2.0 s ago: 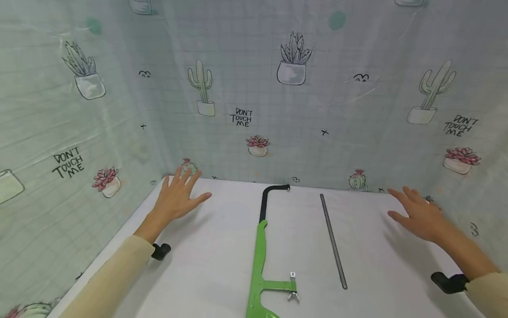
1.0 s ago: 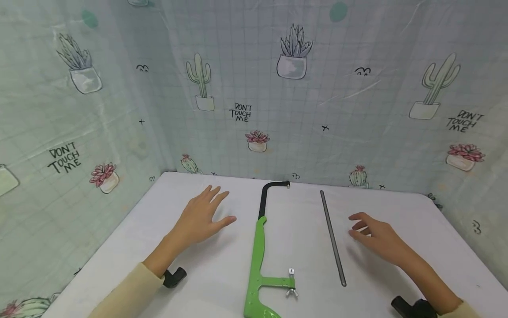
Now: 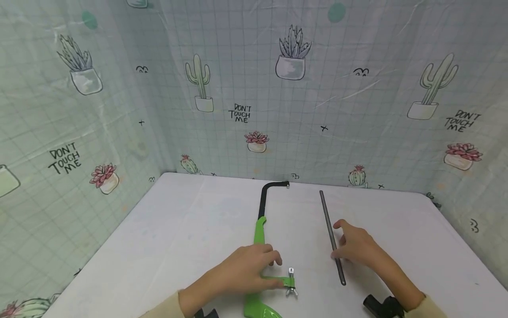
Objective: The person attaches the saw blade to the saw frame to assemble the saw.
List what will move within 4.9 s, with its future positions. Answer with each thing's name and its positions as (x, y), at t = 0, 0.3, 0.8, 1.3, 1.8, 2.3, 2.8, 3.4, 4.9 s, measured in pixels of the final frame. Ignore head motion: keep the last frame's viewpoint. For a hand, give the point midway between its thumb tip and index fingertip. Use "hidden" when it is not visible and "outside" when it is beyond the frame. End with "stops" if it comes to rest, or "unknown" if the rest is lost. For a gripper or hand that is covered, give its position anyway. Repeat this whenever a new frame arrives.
gray metal saw blade: (332, 237) (332, 237) (332, 237) (333, 236) (333, 237) (332, 239) (334, 236) (331, 231) (304, 225)
left hand: (279, 278) (278, 289) stops
right hand: (332, 242) (332, 244) (332, 245) (334, 243) (332, 240) (332, 241) (334, 243) (332, 237) (307, 236)

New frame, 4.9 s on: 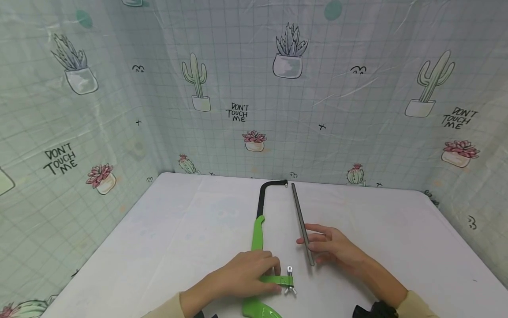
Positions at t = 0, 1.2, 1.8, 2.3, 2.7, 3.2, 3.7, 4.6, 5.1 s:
gray metal saw blade: (302, 224) (298, 224) (297, 224) (294, 225) (291, 225) stops
left hand: (278, 287) (279, 286) (279, 286) (279, 286) (278, 285) (281, 280) stops
right hand: (306, 235) (302, 236) (302, 236) (300, 240) (295, 245) (292, 252) (293, 246) stops

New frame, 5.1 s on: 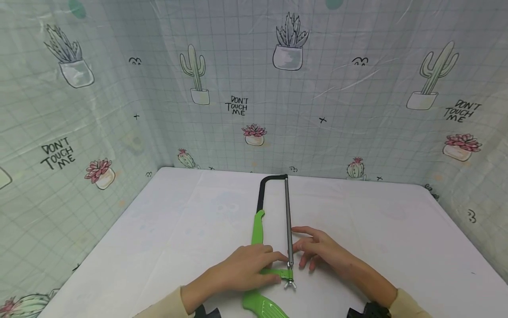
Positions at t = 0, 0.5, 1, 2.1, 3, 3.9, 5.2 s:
left hand: (283, 272) (283, 273) (282, 275) (277, 280) stops
right hand: (294, 238) (294, 239) (293, 238) (297, 265) (294, 292) stops

